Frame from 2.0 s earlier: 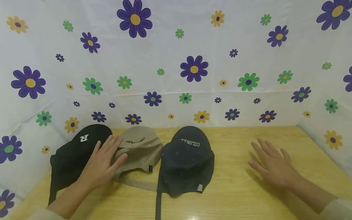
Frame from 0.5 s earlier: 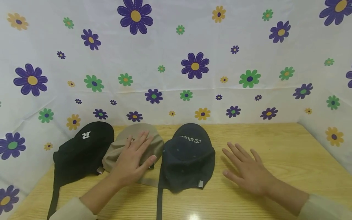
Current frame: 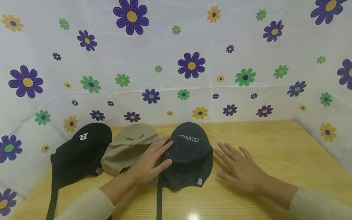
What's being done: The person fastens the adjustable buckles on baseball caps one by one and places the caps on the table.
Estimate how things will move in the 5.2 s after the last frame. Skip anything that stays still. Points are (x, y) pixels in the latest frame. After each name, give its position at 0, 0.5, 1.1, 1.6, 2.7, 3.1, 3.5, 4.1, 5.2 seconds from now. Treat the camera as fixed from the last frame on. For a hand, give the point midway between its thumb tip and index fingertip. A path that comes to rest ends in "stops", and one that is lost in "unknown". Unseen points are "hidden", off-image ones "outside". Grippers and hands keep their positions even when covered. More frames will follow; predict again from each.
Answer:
navy Colorado baseball cap: (188, 156) (187, 156) (191, 154) (194, 154) stops
left hand: (166, 148) (166, 150) (170, 152) (176, 145) (185, 166) (185, 180) (180, 191) (181, 202) (180, 202)
right hand: (208, 157) (205, 158) (204, 160) (205, 166) (205, 174) (205, 174) (204, 177) (204, 180) (205, 173)

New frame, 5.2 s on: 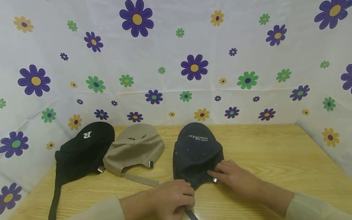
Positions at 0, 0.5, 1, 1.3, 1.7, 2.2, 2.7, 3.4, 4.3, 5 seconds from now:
left hand: (180, 202) (185, 197) (186, 184) (189, 188) (188, 186) (186, 181) (185, 178) stops
right hand: (205, 174) (203, 172) (196, 175) stops

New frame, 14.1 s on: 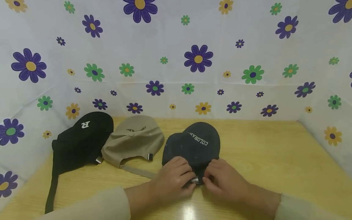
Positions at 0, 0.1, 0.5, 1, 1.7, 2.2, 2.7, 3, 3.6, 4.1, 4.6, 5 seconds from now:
right hand: (198, 177) (199, 175) (199, 175) (196, 176) (200, 177) (198, 177) (195, 177) (197, 177) (199, 176) (198, 177) (192, 177) (191, 180)

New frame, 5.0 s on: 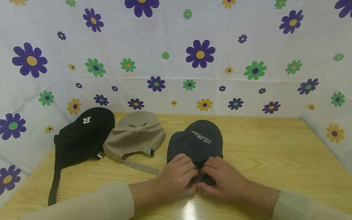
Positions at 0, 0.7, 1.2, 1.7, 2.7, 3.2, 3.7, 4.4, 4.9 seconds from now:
navy Colorado baseball cap: (195, 146) (196, 145) (196, 144) (196, 145) (196, 146) (197, 146) (197, 145) (212, 146) (226, 145)
right hand: (192, 176) (194, 172) (194, 171) (193, 173) (195, 171) (196, 171) (196, 171) (216, 171) (232, 169)

